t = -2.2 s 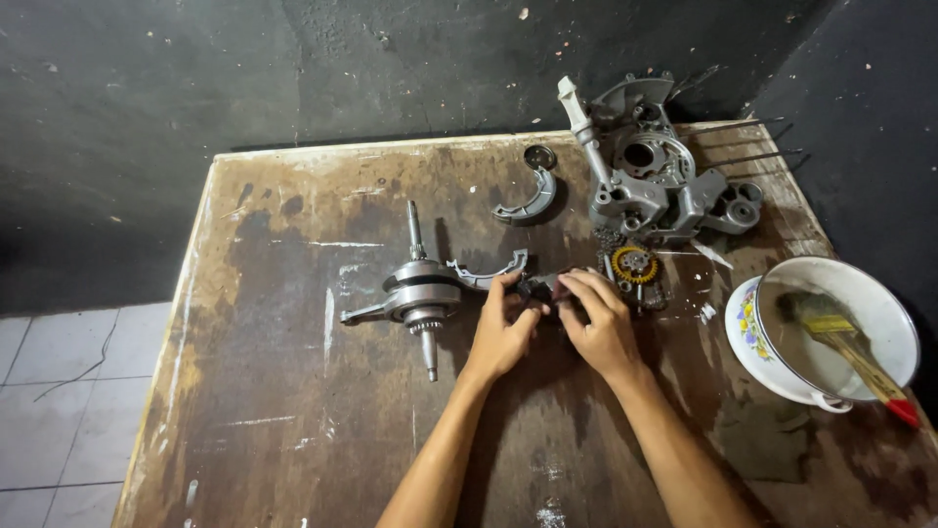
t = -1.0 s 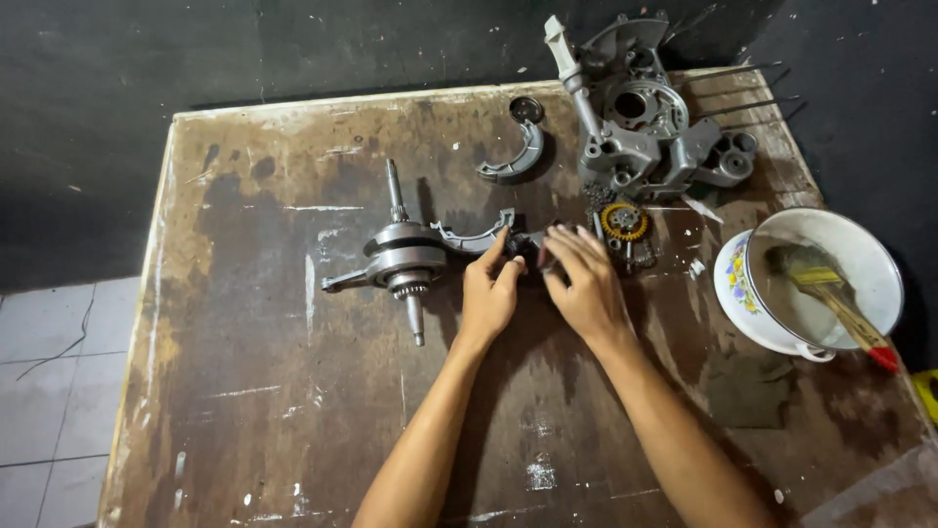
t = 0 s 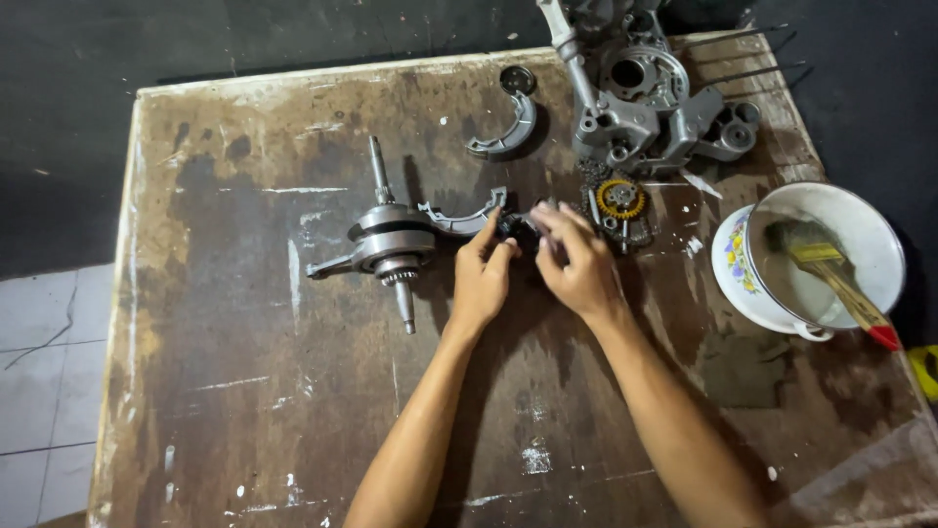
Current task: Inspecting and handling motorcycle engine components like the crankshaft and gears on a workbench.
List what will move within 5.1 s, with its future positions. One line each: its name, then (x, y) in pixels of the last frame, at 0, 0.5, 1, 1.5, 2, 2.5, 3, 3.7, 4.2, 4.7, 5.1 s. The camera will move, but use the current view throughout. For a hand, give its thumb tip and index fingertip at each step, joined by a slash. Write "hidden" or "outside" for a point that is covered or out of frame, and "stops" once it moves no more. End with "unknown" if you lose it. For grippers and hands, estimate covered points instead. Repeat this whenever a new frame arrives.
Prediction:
right hand: (544, 237)/(539, 210) (541, 245)/(533, 217) (547, 250)/(541, 233) (535, 247)/(531, 225) (535, 257)/(527, 238) (546, 234)/(540, 215) (552, 232)/(547, 219) (539, 250)/(537, 229) (532, 259)/(533, 230) (535, 255)/(530, 237) (545, 241)/(542, 226)

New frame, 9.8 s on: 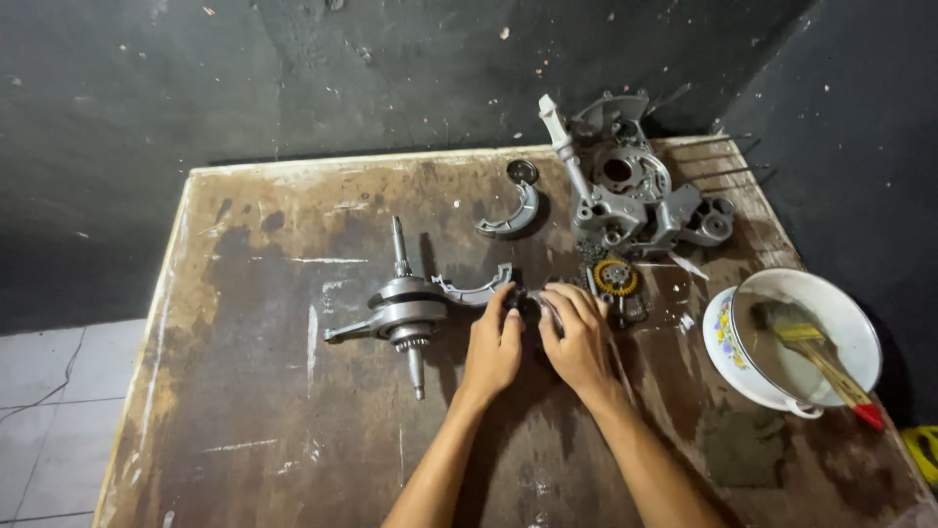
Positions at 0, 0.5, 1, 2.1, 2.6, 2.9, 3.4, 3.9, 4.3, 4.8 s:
folded piece of sandpaper: (550, 309) (549, 309) (549, 312) (545, 325) (543, 333) (553, 321) (552, 333) (546, 327) (547, 321) (547, 319)
right hand: (545, 310)/(544, 294) (544, 310)/(544, 298) (544, 314)/(543, 303) (538, 322)/(533, 310) (534, 329)/(529, 315) (545, 320)/(540, 306) (547, 334)/(538, 311) (540, 328)/(535, 308) (542, 321)/(538, 307) (542, 322)/(542, 303)

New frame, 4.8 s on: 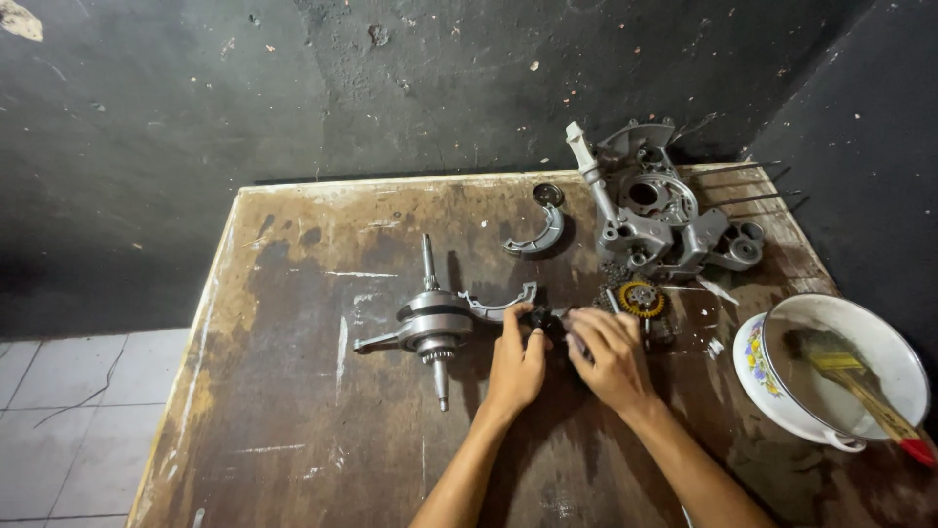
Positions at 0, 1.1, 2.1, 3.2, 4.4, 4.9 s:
right hand: (569, 339)/(570, 320) (578, 335)/(579, 322) (573, 350)/(569, 333) (585, 332)/(580, 317) (570, 353)/(567, 342) (577, 345)/(573, 331)

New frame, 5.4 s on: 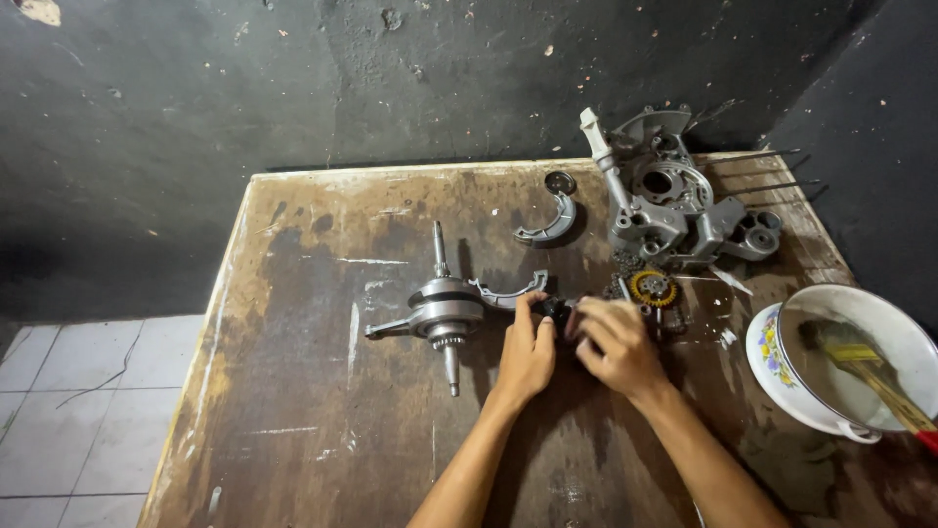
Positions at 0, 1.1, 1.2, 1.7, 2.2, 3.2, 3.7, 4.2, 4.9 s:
right hand: (583, 335)/(586, 328) (588, 330)/(584, 317) (586, 330)/(578, 313) (581, 335)/(575, 321) (581, 336)/(575, 324) (583, 333)/(581, 326) (591, 324)/(589, 315) (593, 316)/(592, 306) (581, 337)/(577, 328)

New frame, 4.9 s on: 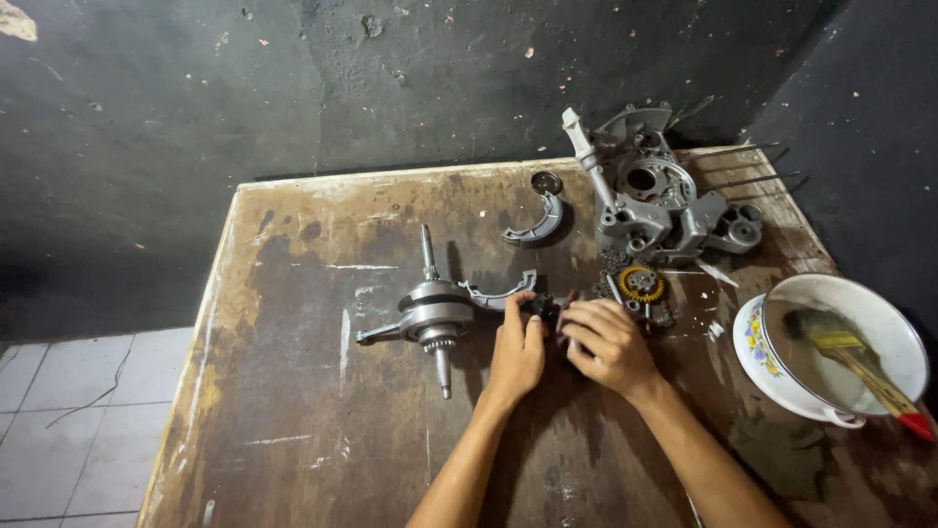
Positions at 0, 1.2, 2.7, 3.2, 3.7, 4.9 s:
right hand: (572, 337)/(568, 328) (572, 335)/(569, 321) (580, 326)/(580, 318) (579, 323)/(576, 308) (580, 319)/(573, 303) (575, 328)/(570, 310)

